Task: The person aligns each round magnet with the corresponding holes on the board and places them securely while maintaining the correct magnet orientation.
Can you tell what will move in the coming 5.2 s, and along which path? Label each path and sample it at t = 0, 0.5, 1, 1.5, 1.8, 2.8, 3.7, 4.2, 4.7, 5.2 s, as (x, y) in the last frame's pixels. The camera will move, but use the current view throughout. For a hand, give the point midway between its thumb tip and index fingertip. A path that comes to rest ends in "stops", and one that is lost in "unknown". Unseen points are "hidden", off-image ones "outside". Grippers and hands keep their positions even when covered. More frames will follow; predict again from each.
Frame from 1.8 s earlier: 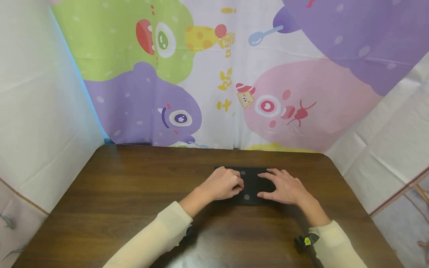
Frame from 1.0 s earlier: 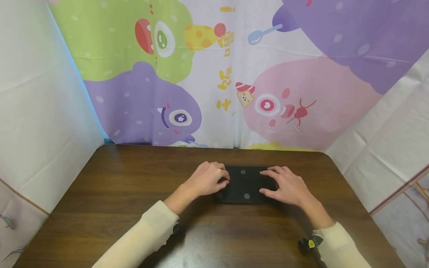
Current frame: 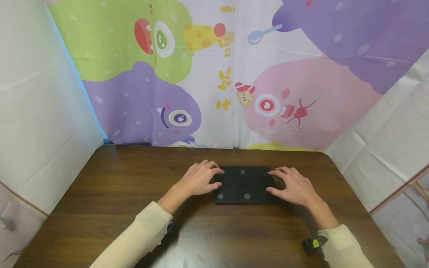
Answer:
left hand: (220, 176) (220, 179) (221, 181) (221, 184) stops
right hand: (263, 178) (267, 176) (269, 176) (270, 175) (269, 175) (272, 176) stops

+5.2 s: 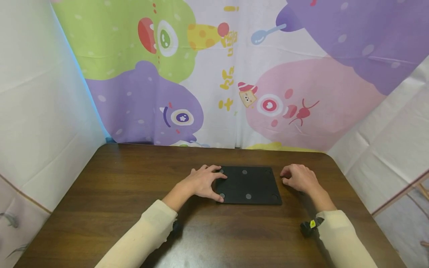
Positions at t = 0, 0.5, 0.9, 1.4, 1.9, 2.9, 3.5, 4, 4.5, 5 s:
round gray magnet: (282, 179) (282, 178) (280, 179) (276, 180) (274, 182) (274, 189) (273, 195) stops
right hand: (277, 176) (278, 176) (276, 176) (272, 178) (270, 180) (269, 186) (269, 193) stops

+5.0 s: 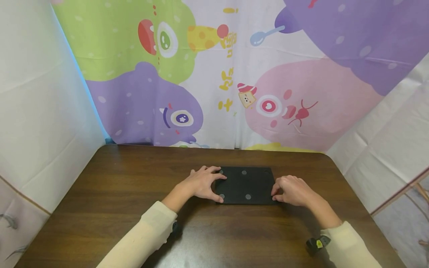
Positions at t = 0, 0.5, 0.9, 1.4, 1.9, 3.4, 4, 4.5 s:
right hand: (268, 195) (267, 192) (268, 188) (271, 186) (274, 181) (288, 182) (291, 189) (294, 191)

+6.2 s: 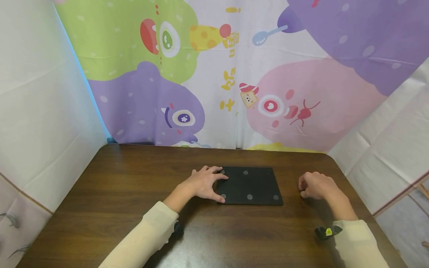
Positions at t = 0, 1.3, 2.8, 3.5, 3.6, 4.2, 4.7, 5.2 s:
round gray magnet: (300, 191) (294, 182) (284, 175) (279, 173) (278, 173) (273, 171) (270, 170) (268, 170)
right hand: (296, 190) (290, 180) (279, 172) (274, 171) (273, 170) (268, 169) (265, 168) (264, 168)

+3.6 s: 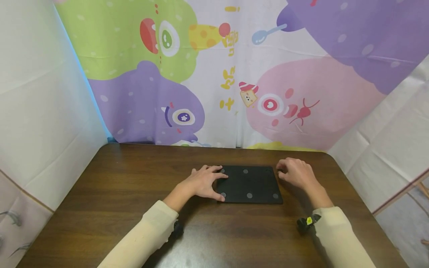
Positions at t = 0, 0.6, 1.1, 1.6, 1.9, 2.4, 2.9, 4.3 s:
round gray magnet: (278, 172) (273, 169) (270, 169) (268, 169) (268, 170) stops
right hand: (273, 169) (268, 168) (265, 167) (264, 167) (263, 168) stops

